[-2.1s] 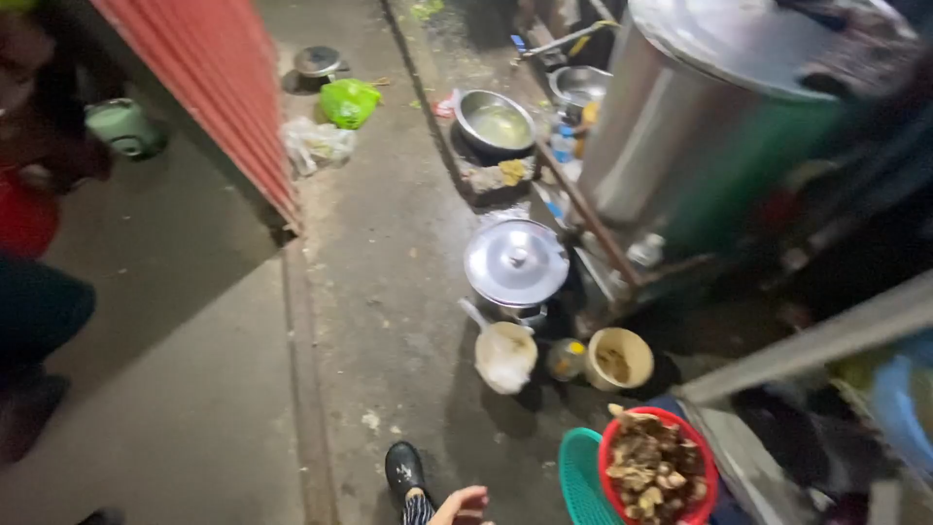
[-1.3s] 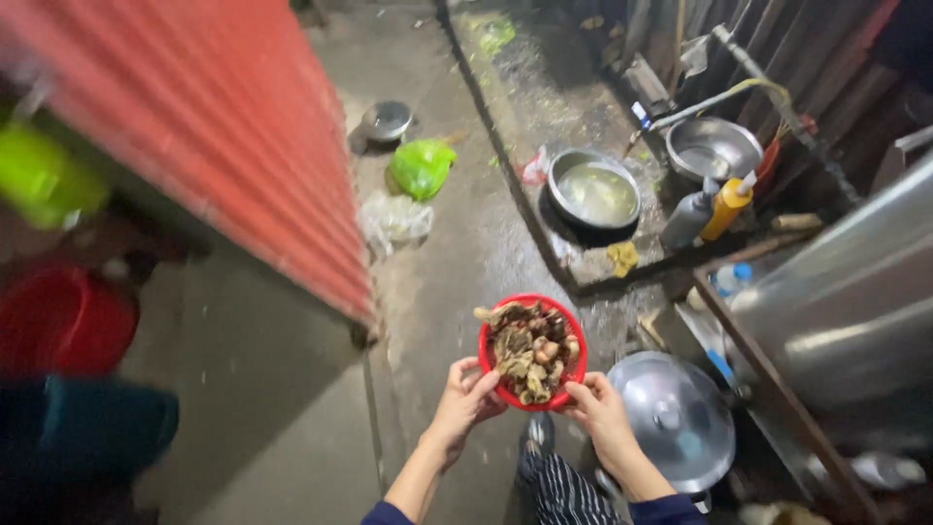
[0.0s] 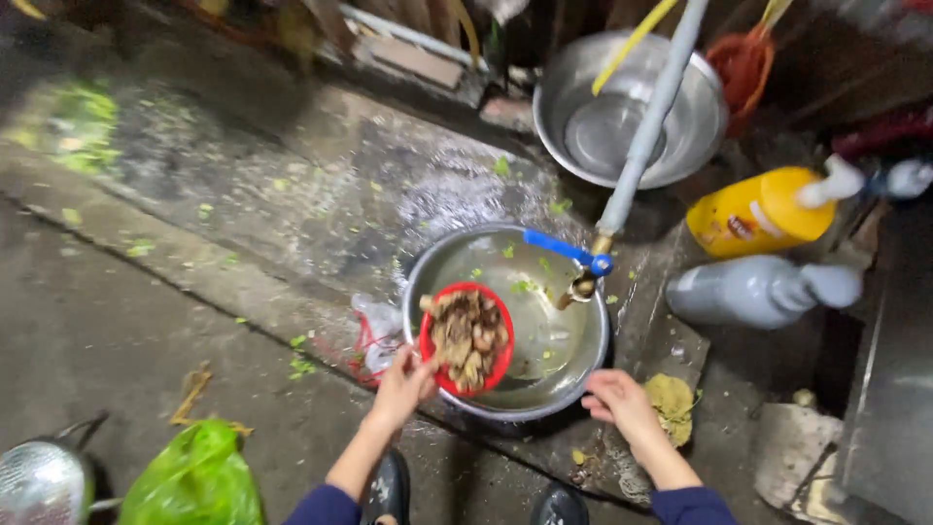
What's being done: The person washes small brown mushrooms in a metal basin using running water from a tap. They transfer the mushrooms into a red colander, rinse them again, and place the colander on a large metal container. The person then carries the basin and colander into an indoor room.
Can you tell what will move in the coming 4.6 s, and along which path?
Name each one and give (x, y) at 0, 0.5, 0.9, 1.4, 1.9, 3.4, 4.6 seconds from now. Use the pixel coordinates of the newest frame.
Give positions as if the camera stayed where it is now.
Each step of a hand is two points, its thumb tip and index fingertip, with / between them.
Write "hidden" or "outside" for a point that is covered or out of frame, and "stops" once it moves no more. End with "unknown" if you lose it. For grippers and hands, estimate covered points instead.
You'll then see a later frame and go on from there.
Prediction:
red plastic colander: (466, 340) (494, 260) (431, 270) (403, 286) (449, 310) (431, 291) (406, 297)
bunch of small brown mushrooms: (466, 337) (505, 305) (513, 302) stops
left hand: (439, 356)/(430, 339) (470, 293)/(482, 258) (408, 289)/(381, 262) (372, 306)/(358, 291) (421, 317)/(407, 301) (399, 312)/(390, 286) (387, 315)/(370, 299)
right hand: (594, 383)/(592, 379) (584, 331)/(582, 323) (568, 305)/(566, 298) (514, 274)/(511, 265) (462, 293)/(450, 287) (520, 299)/(513, 292) (560, 269)/(564, 253)

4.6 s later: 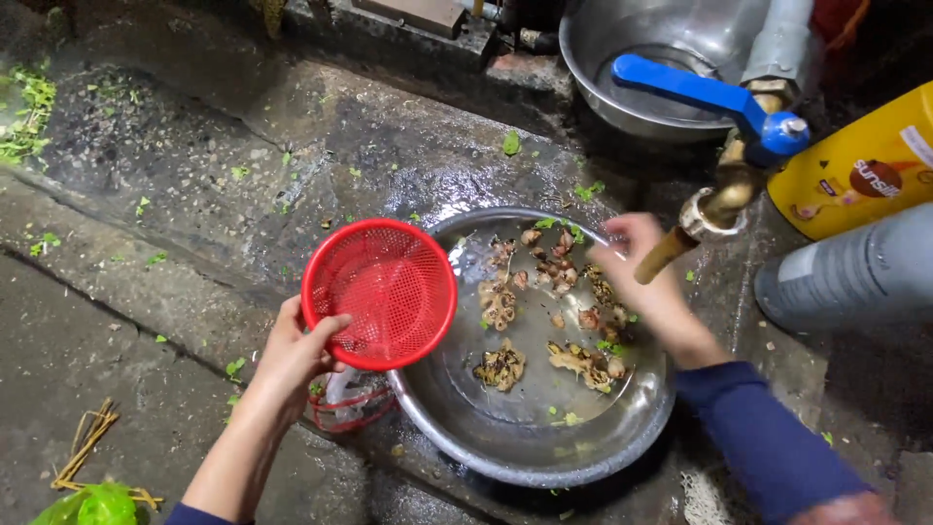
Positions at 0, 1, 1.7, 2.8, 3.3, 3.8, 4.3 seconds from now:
red plastic colander: (379, 295) (389, 310) (394, 300) (320, 307) (318, 325) (329, 321) (346, 312)
bunch of small brown mushrooms: (551, 314) (551, 314) (522, 299) (517, 310) (506, 315) (509, 319) (519, 325)
left hand: (347, 319)/(326, 299) (360, 332)/(348, 316) (369, 325)/(352, 316) (308, 350)/(287, 326) (301, 370)/(282, 352) (309, 361)/(289, 345) (327, 348)/(305, 327)
right hand: (605, 251)/(609, 230) (532, 251)/(548, 249) (516, 248)/(523, 253) (466, 285)/(493, 239) (445, 273)/(454, 259) (444, 298)/(445, 288) (470, 300)/(474, 268)

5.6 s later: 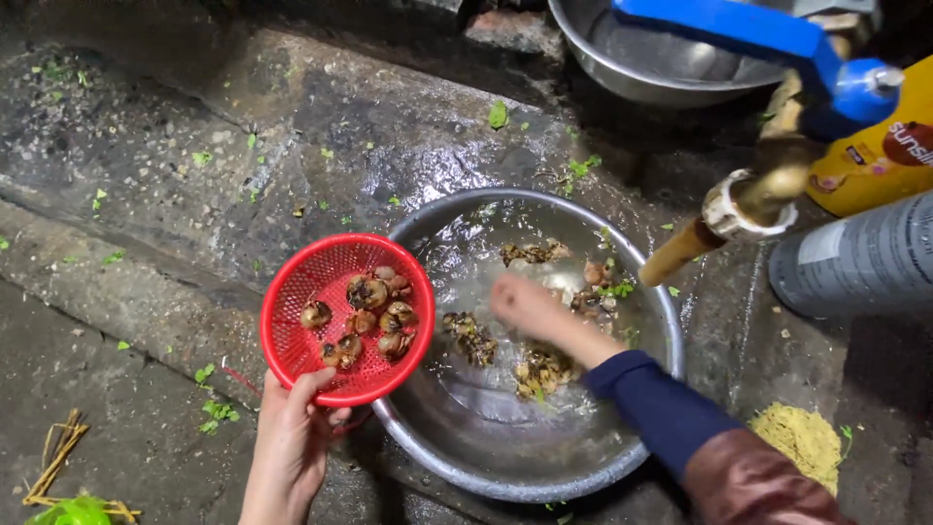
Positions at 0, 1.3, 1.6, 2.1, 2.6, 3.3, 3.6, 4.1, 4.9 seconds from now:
red plastic colander: (347, 319) (370, 329) (375, 324) (447, 309) (365, 330) (364, 332) (392, 325) (388, 317) (384, 310)
bunch of small brown mushrooms: (364, 316) (380, 329) (384, 324) (460, 303) (380, 320) (380, 323) (400, 317) (404, 303) (398, 302)
left hand: (334, 373)/(307, 352) (352, 376)/(326, 354) (357, 370)/(329, 347) (423, 359)/(400, 321) (355, 387)/(330, 354) (352, 385)/(325, 358) (373, 367)/(347, 347) (376, 372)/(350, 330) (365, 361)/(339, 338)
right hand: (496, 302)/(496, 305) (518, 298)/(522, 282) (521, 298)/(511, 280) (566, 251)/(554, 239) (573, 316)/(573, 285) (547, 313)/(559, 291) (537, 269)/(547, 283) (545, 305)/(512, 273) (470, 225)/(459, 214)

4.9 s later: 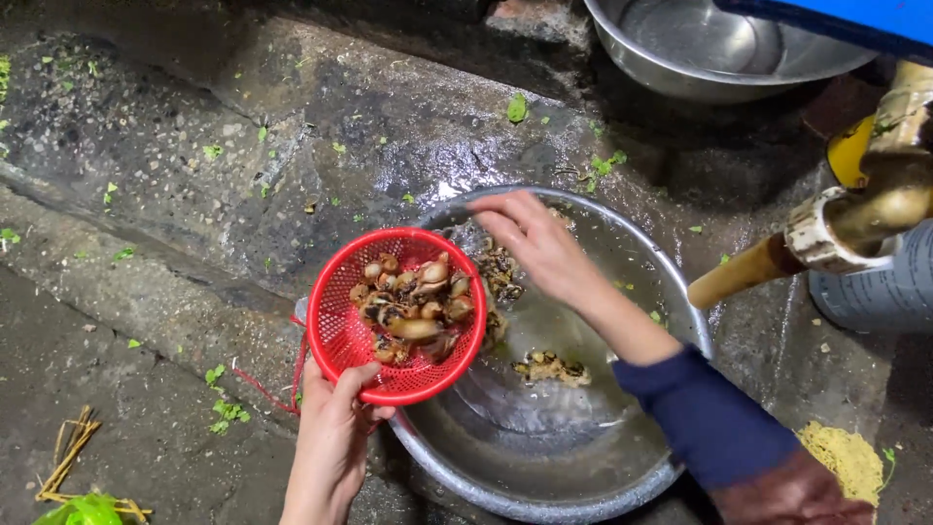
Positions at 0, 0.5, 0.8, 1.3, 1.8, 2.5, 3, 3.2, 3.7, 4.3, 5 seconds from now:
red plastic colander: (397, 315) (352, 323) (355, 322) (358, 322) (354, 325) (355, 324) (356, 328) (351, 327) (359, 331) (388, 319) (519, 366)
bunch of small brown mushrooms: (411, 306) (368, 315) (370, 316) (375, 316) (369, 318) (370, 317) (371, 321) (368, 321) (375, 324) (400, 315) (538, 374)
left hand: (377, 368)/(350, 343) (341, 382)/(317, 361) (340, 378)/(317, 355) (344, 378)/(322, 359) (342, 384)/(317, 364) (343, 381)/(319, 357) (343, 384)/(317, 360) (341, 385)/(313, 361) (343, 385)/(318, 364) (375, 360)/(343, 342) (474, 378)/(457, 349)
right hand: (488, 228)/(475, 215) (515, 292)/(528, 266) (550, 275)/(541, 269) (534, 269)/(543, 266) (538, 255)/(522, 219) (533, 275)/(547, 261) (533, 294)/(541, 285) (510, 287)/(508, 285) (461, 338)/(462, 328) (526, 281)/(541, 282) (417, 315)/(435, 282)

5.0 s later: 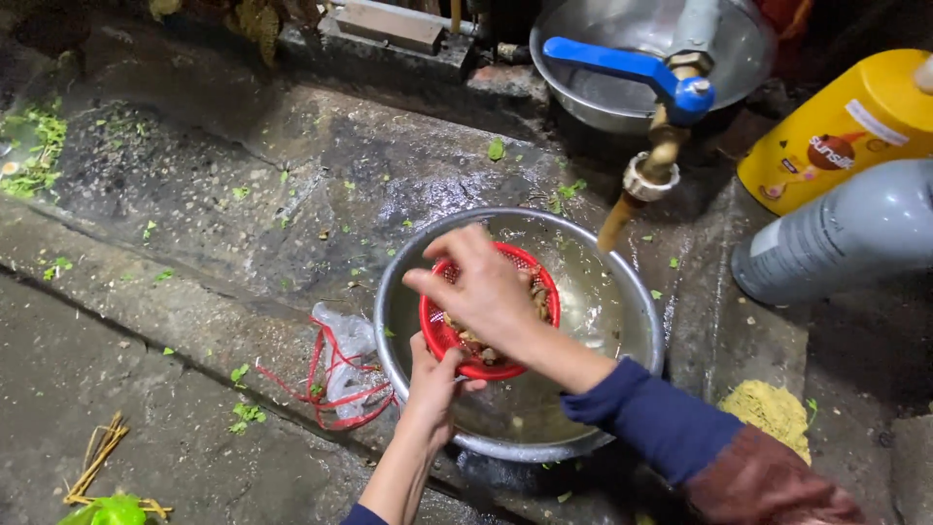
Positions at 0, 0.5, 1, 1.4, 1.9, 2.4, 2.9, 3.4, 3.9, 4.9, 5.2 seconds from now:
red plastic colander: (488, 312) (292, 325) (248, 365) (244, 360) (244, 360) (244, 360) (253, 366) (244, 346) (465, 291) (521, 282) (505, 266)
large metal basin: (519, 334) (519, 334) (525, 331) (514, 321) (483, 277) (434, 260) (439, 261) (508, 329) (542, 307) stops
bunch of small brown mushrooms: (503, 318) (295, 319) (250, 360) (246, 354) (246, 354) (246, 354) (254, 361) (244, 339) (470, 294) (489, 301) (496, 303)
left hand: (461, 349)/(447, 329) (303, 371)/(278, 367) (260, 400)/(247, 406) (431, 420)/(402, 402) (403, 310)/(362, 280) (336, 255)/(324, 249) (247, 400)/(237, 418) (249, 393)/(241, 387) (426, 312)/(422, 308) (521, 323)/(516, 305) (505, 312)/(512, 300)
right hand: (414, 276)/(426, 259) (560, 376)/(560, 377) (609, 444)/(584, 429) (571, 446)/(536, 432) (570, 399)/(538, 391) (530, 358)/(511, 360) (509, 264)/(501, 265) (534, 438)/(529, 436) (556, 146)/(596, 30) (585, 281)/(582, 275) (577, 281)/(580, 271)

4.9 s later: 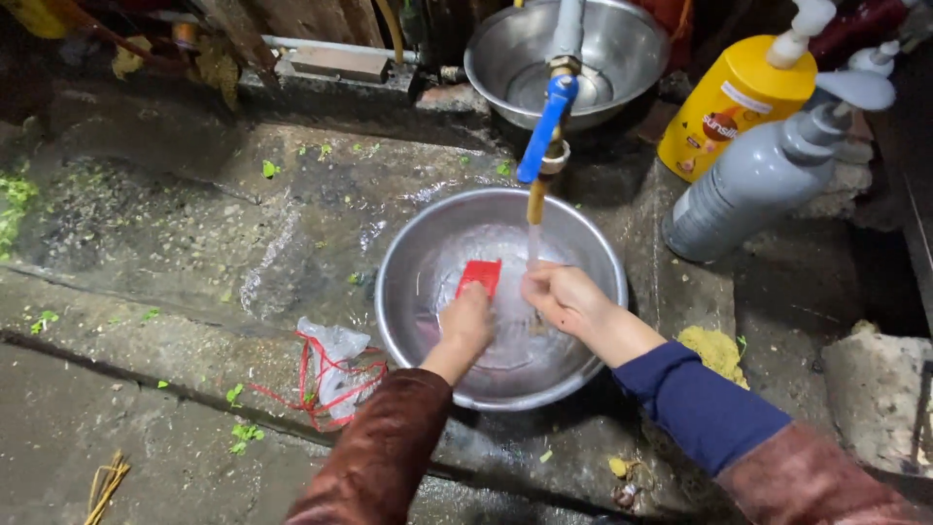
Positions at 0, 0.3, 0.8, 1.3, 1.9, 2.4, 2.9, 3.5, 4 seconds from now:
red plastic colander: (478, 281) (459, 268) (493, 299) (452, 236) (246, 332) (247, 337) (239, 339) (247, 330) (307, 358)
blue tap handle: (547, 127) (547, 127) (547, 127) (547, 127) (547, 127) (547, 127) (592, 138) (570, 125) (570, 88)
bunch of small brown mushrooms: (445, 299) (449, 299) (449, 299) (449, 299) (449, 299) (449, 299) (449, 299) (449, 299) (479, 288)
left hand: (484, 319)/(477, 304) (466, 310)/(471, 298) (478, 310)/(478, 313) (433, 282)/(438, 267) (210, 365)/(212, 363) (209, 373)/(213, 369) (203, 382)/(203, 370) (207, 364)/(208, 357) (256, 385)/(255, 374)
right hand: (533, 272)/(532, 268) (527, 274)/(531, 265) (537, 256)/(523, 255) (547, 247)/(525, 255) (586, 231)/(586, 210) (584, 186)/(591, 167) (564, 193)/(581, 181) (498, 191)/(512, 173) (455, 346)/(447, 327)

